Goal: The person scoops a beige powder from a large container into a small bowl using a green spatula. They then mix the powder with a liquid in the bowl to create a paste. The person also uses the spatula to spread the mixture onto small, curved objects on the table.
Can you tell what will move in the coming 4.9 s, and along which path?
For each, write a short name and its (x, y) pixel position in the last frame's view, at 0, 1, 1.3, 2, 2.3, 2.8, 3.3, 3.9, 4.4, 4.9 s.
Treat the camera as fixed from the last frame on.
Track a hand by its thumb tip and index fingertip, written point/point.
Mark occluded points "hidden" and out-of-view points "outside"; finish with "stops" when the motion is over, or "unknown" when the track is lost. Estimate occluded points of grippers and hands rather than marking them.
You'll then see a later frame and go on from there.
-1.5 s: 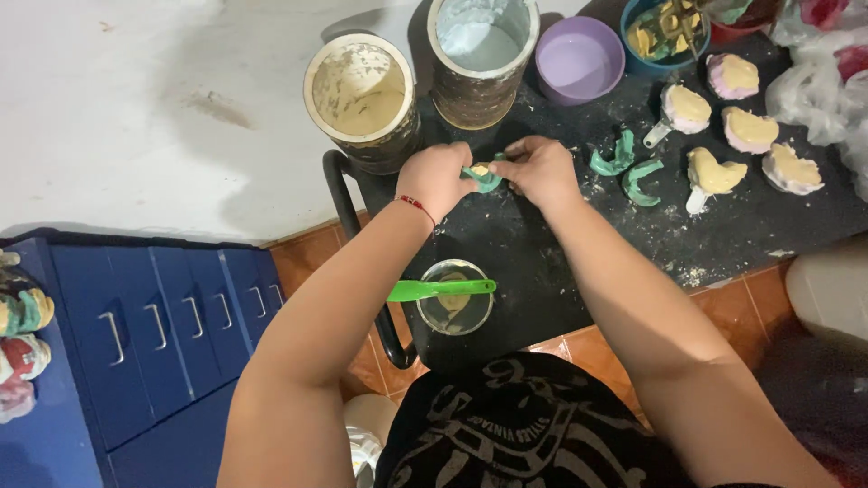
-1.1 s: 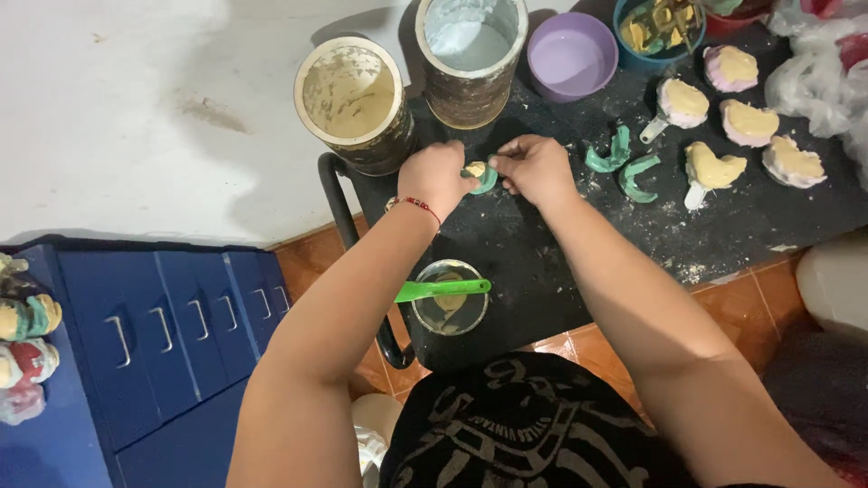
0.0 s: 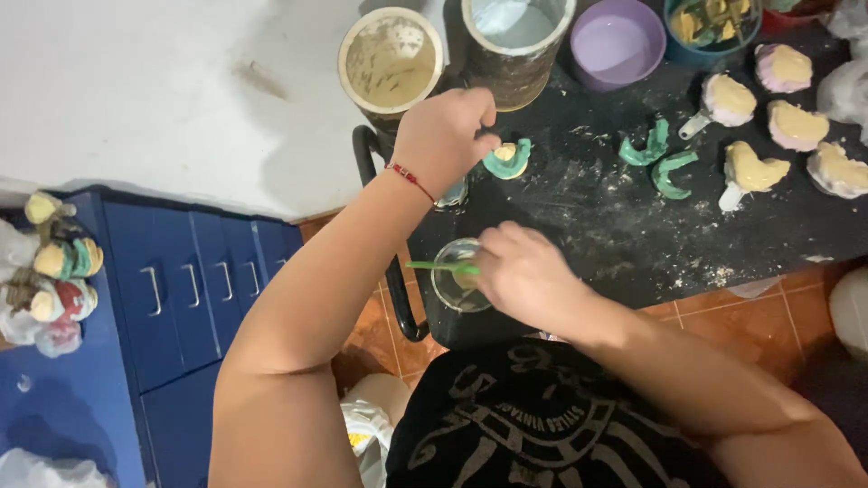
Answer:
green plastic spatula: (448, 267) (520, 221) (514, 212) (558, 183) (567, 157) (588, 178) (518, 267) (548, 120) (520, 124) (530, 120)
left hand: (491, 139)/(484, 125) (504, 176)/(523, 146) (510, 173)/(528, 135) (508, 175)/(521, 142) (507, 176)/(522, 143) (467, 217)/(466, 175) (505, 286)/(461, 225) (515, 303)/(469, 242) (488, 316)/(445, 269) (486, 312)/(447, 268)
right hand: (466, 274)/(491, 270) (542, 237)/(532, 222) (522, 226)/(517, 209) (587, 195)/(576, 181) (597, 160)/(586, 152) (637, 198)/(620, 165) (561, 285)/(525, 275) (574, 105)/(559, 110) (554, 96)/(541, 111) (571, 98)/(555, 109)

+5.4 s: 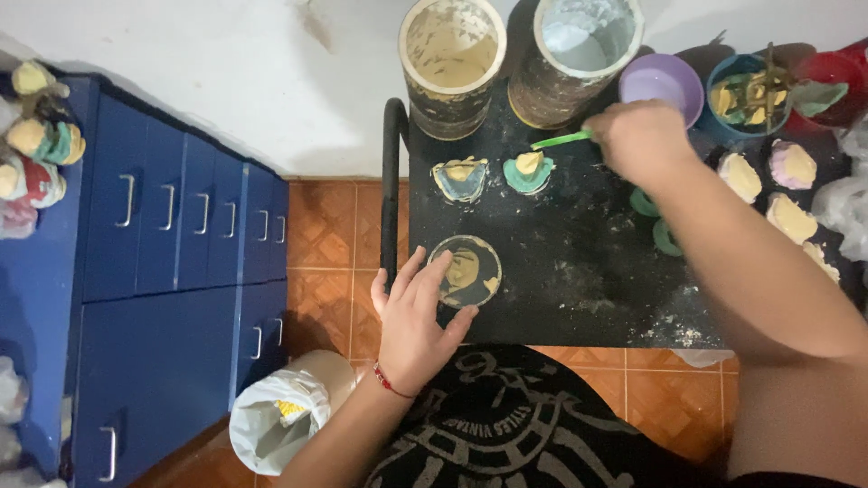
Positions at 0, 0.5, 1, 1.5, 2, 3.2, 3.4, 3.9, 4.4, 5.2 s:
green plastic spatula: (570, 138) (580, 162) (573, 192) (576, 180) (562, 151) (554, 141) (545, 142) (554, 139) (548, 150) hidden
left hand: (472, 311)/(449, 256) (475, 309)/(457, 260) (481, 308)/(465, 261) (474, 311)/(456, 264) (466, 313)/(442, 263) (444, 324)/(418, 279) (440, 324)/(414, 280) (444, 329)/(420, 285) (449, 329)/(424, 281) (438, 333)/(414, 288)
right hand: (602, 130)/(597, 139) (621, 172)/(608, 168) (575, 214)/(578, 205) (592, 196)/(590, 185) (590, 152)/(587, 154) (584, 129)/(592, 137) (574, 131)/(583, 140) (585, 145)/(589, 144) (575, 151)/(582, 149) (547, 151)/(534, 145)

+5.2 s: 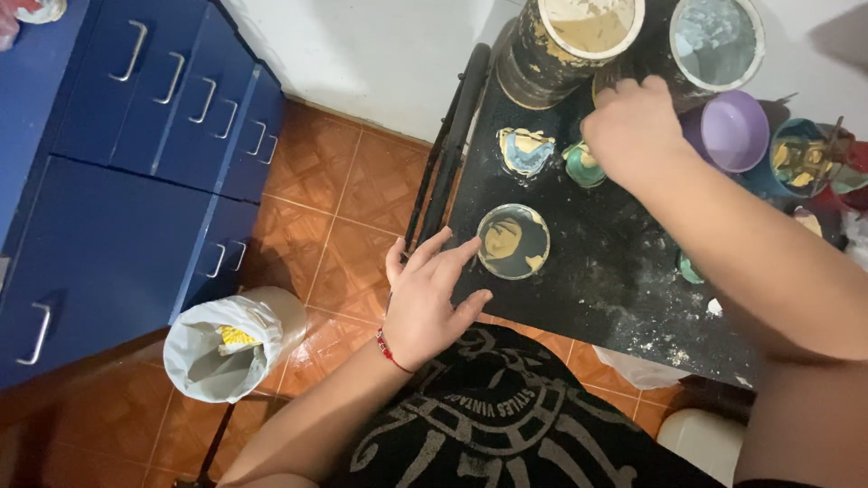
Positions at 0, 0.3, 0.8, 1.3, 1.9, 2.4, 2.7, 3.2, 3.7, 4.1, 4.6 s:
green plastic spatula: hidden hidden hidden (581, 249) (590, 293) (573, 281) (569, 217) (563, 176) (563, 203) (631, 218) (553, 267)
left hand: (485, 294)/(477, 242) (483, 295)/(477, 245) (487, 296)/(481, 248) (520, 303)/(516, 205) (523, 267)/(542, 200) (530, 270)/(548, 197) (529, 298)/(541, 206) (512, 297)/(510, 208) (527, 284)/(526, 199) (527, 285)/(526, 199) (538, 263)/(543, 196)
right hand: (622, 149)/(609, 140) (604, 154)/(594, 151) (584, 167)/(587, 161) (618, 270)/(587, 246) (615, 320)/(609, 301) (595, 294)/(584, 292) (577, 250)/(569, 224) (556, 204)/(566, 178) (561, 237)/(568, 209) (636, 256)/(640, 224) (579, 276)/(565, 286)

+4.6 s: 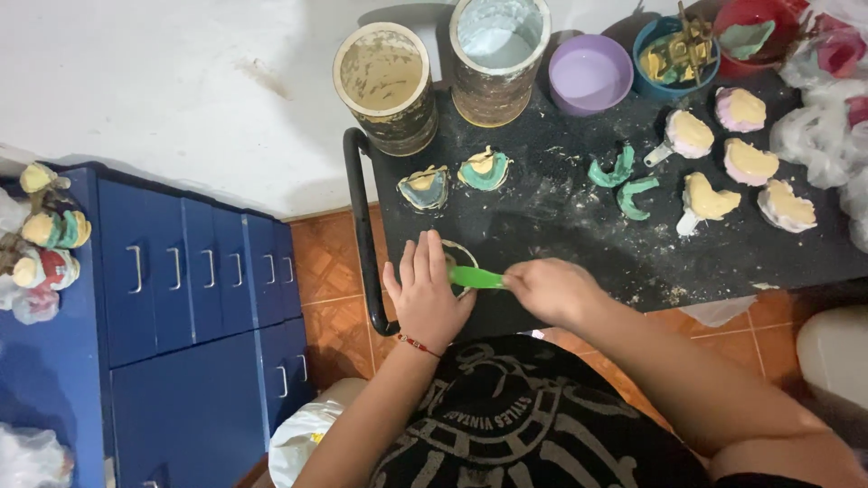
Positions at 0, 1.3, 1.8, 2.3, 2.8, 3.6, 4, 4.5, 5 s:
green plastic spatula: (484, 279) (520, 234) (515, 282) (492, 210) (499, 246) (530, 135) (510, 151) (495, 146) (511, 141)
small dark mixing bowl: (454, 268) (454, 268) (454, 268) (454, 268) (447, 272) (477, 274) stops
left hand: (474, 280)/(433, 230) (479, 310)/(426, 237) (471, 292)/(434, 231) (454, 321)/(379, 254) (409, 285)/(412, 264) (434, 290)/(435, 262) (422, 292)/(425, 271) stops
right hand: (506, 278)/(508, 289) (539, 259)/(532, 239) (555, 287)/(526, 277) (518, 229)/(520, 217) (504, 260)/(495, 263) (550, 138)/(542, 131) (531, 149)/(522, 145) (517, 132)/(509, 136) (538, 123)/(542, 131)

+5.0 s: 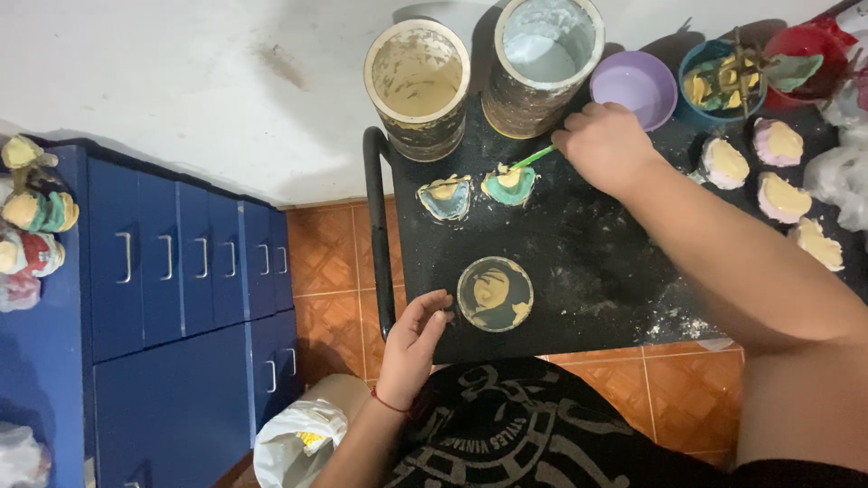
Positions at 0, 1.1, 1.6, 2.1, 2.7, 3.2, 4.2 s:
green plastic spatula: (537, 155) (530, 160) (529, 162) (550, 162) (563, 179) (563, 209) (561, 329)
left hand: (440, 313)/(444, 291) (447, 320)/(454, 302) (440, 321)/(445, 303) (439, 320)/(443, 300) (440, 316)/(443, 295) (439, 316)/(442, 295) (519, 316)/(505, 254)
right hand: (568, 139)/(572, 147) (570, 160)/(566, 155) (547, 140)/(551, 148) (594, 162)/(584, 160) (584, 204)/(584, 195) (578, 231)/(576, 226) (606, 353)/(573, 330)

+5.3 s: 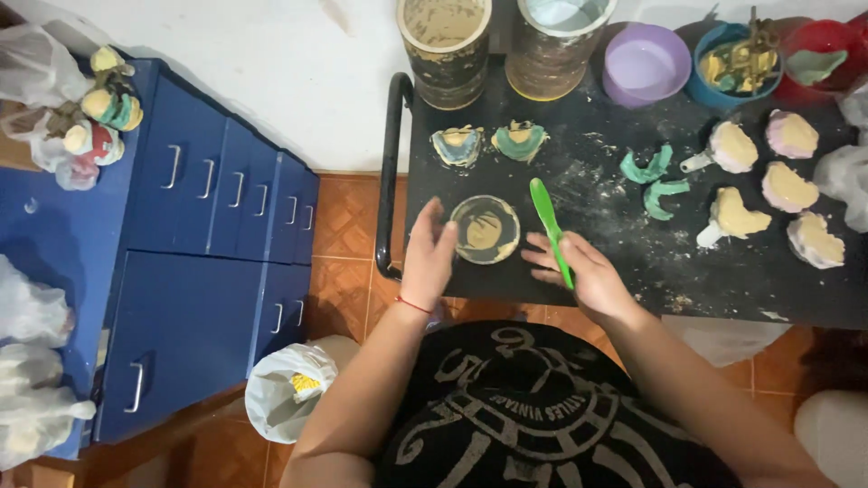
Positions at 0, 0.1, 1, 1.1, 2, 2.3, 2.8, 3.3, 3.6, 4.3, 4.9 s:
green plastic spatula: (551, 230) (541, 228) (683, 314) (687, 333) (636, 284) (527, 277) (504, 254) (526, 272) (534, 274) (533, 275) (631, 288)
small dark mixing bowl: (484, 229) (482, 228) (576, 252) stops
large cylindrical container of beige powder: (445, 42) (445, 42) (445, 42) (445, 42) (445, 174) (456, 228) (475, 242) (477, 242) (477, 244) (477, 242) (472, 229)
left hand: (453, 225)/(436, 201) (444, 225)/(453, 213) (465, 163)/(471, 141) (406, 72)/(391, 32) (409, 223)/(389, 179) (438, 281)/(418, 246) (472, 303)/(469, 268) (471, 303)/(469, 265) (472, 308)/(469, 269) (473, 305)/(469, 267) (460, 283)/(443, 250)
right hand: (563, 239)/(545, 243) (555, 237)/(535, 235) (675, 325)/(658, 326) (683, 342)/(660, 361) (631, 327)/(655, 298) (535, 301)/(548, 286) (505, 269)/(506, 254) (546, 276)/(549, 270) (548, 283)/(556, 276) (553, 282)/(559, 278) (663, 315)/(665, 302)

